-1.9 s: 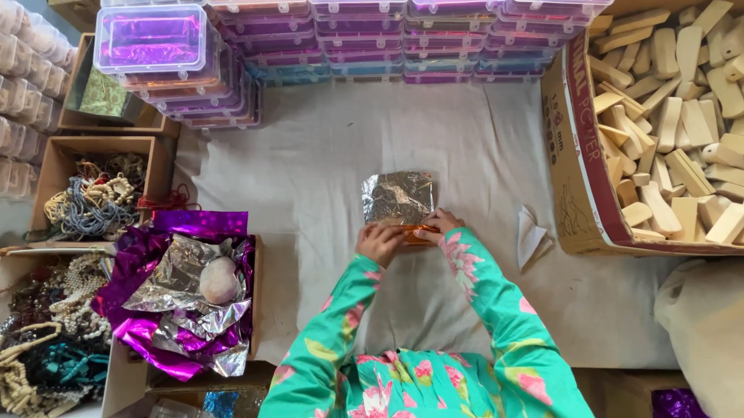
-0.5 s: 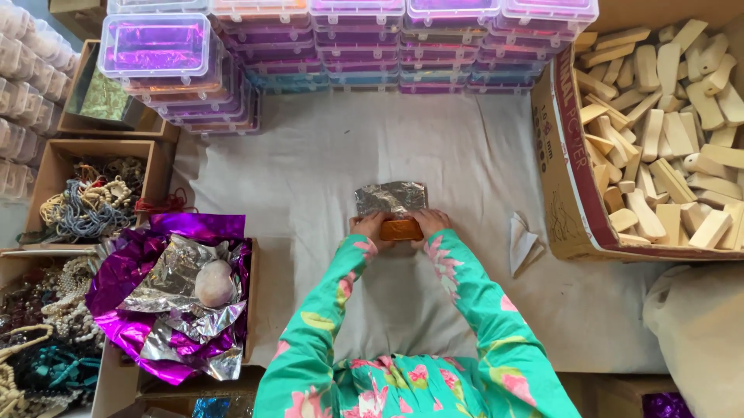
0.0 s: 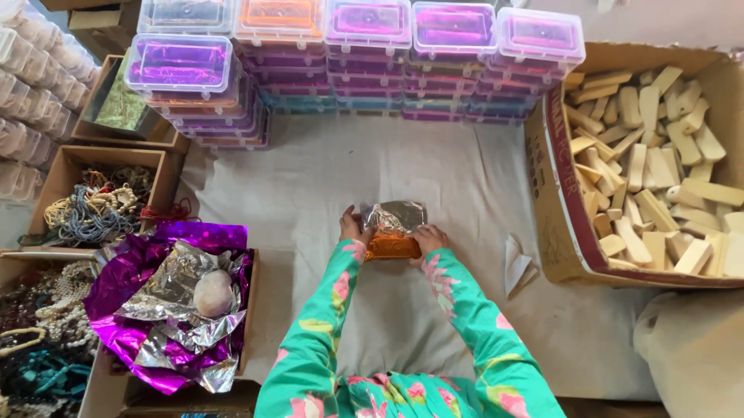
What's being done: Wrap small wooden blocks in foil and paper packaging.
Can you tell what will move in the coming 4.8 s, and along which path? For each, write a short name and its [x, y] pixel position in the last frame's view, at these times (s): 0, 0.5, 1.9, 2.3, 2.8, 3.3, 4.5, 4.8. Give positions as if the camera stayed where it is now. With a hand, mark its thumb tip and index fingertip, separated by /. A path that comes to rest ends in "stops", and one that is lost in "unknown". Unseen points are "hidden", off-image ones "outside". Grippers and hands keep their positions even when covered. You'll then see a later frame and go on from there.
orange foil-wrapped block: [393, 236] [392, 243] [400, 244] [398, 246] [404, 258] stops
left hand: [374, 223]/[351, 203] [383, 236]/[378, 229] [380, 245]/[384, 238] [378, 249]/[385, 238] [394, 262]/[393, 250] [389, 261]/[390, 248] [384, 277]/[389, 252] [386, 275]/[388, 252]
right hand: [412, 259]/[408, 234] [412, 260]/[409, 234] [411, 254]/[408, 235] [414, 250]/[411, 240] [412, 251]/[410, 245] [414, 260]/[414, 249] [428, 245]/[445, 229] [414, 252]/[436, 227]

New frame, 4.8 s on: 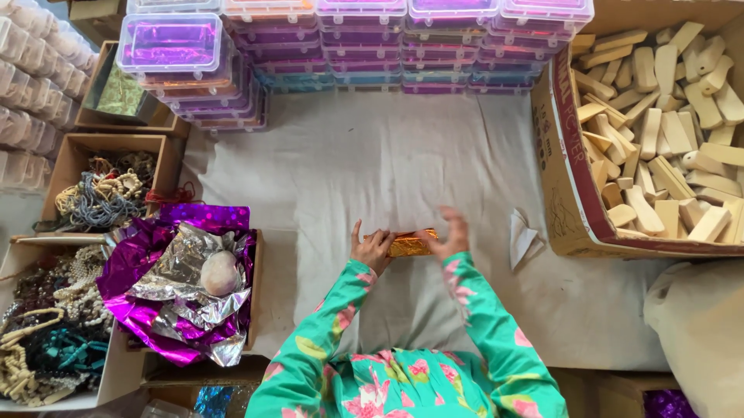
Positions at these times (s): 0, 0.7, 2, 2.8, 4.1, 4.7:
orange foil-wrapped block: [409, 243] [413, 241] [337, 195] stops
folded white paper: [524, 239] [524, 239] [524, 239] [529, 228] [421, 250] [421, 252]
small wooden block: [643, 210] [643, 210] [643, 210] [643, 210] [643, 210] [661, 172]
left hand: [391, 256]/[393, 233] [391, 254]/[395, 230] [342, 212]/[318, 193] [361, 293]/[357, 281] [417, 255]/[415, 255] [418, 257]/[414, 256]
right hand: [419, 233]/[441, 206] [430, 224]/[437, 206] [435, 241]/[435, 225] [516, 240]/[523, 234] [640, 202]/[649, 188] [661, 179]/[682, 178]

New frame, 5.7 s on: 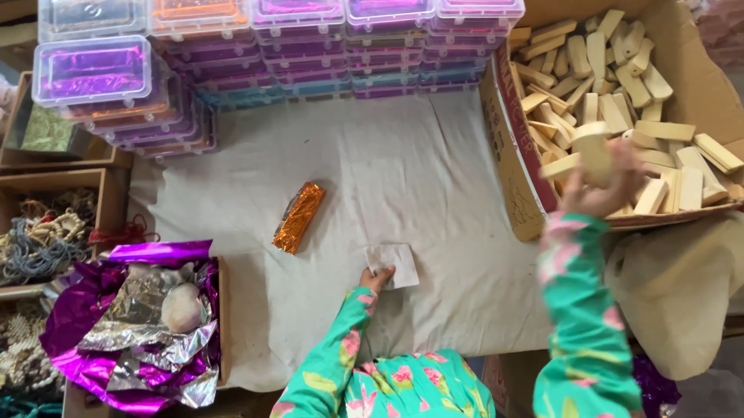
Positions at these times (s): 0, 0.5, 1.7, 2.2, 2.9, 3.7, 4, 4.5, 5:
folded white paper: [393, 265] [393, 267] [405, 265] [403, 266] [392, 229] [383, 232] [377, 246] [373, 250] [372, 252]
small wooden block: [563, 167] [346, 237] [346, 237] [365, 233] [363, 232] [387, 244] [387, 237] stops
small wooden block: [594, 152] [425, 189] [362, 226] stops
left hand: [392, 266]/[390, 265] [393, 268]/[393, 266] [347, 261]/[328, 242] [352, 241]/[364, 246] [354, 240]/[367, 249] [372, 248]/[388, 257] stops
right hand: [585, 161]/[613, 142] [418, 196]/[432, 188] [423, 268]/[413, 255] [414, 264]/[412, 252] [402, 234]/[402, 222] [400, 254]/[384, 238] [395, 255]/[377, 245] [381, 270]/[369, 252] [386, 267]/[369, 252]

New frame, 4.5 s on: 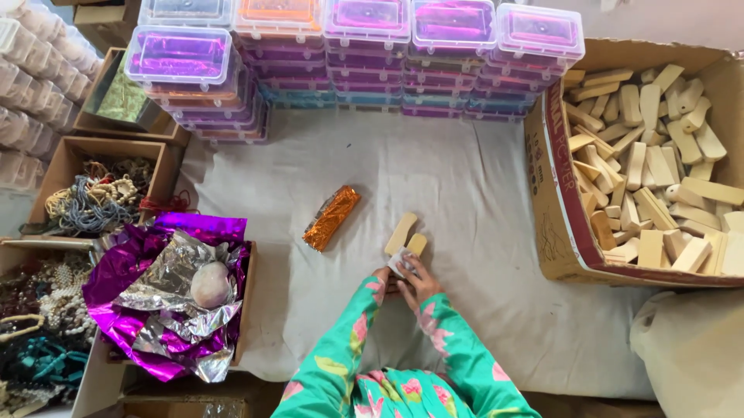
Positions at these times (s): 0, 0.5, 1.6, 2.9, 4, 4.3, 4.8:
folded white paper: [401, 261] [399, 263] [399, 261] [419, 239] [409, 252] [415, 238] [415, 227]
right hand: [405, 282]/[397, 262] [409, 280]/[396, 262] [412, 280]/[396, 261] [432, 261]/[415, 242] [413, 265]/[408, 249] [417, 261]/[409, 235] [423, 255]/[412, 228]

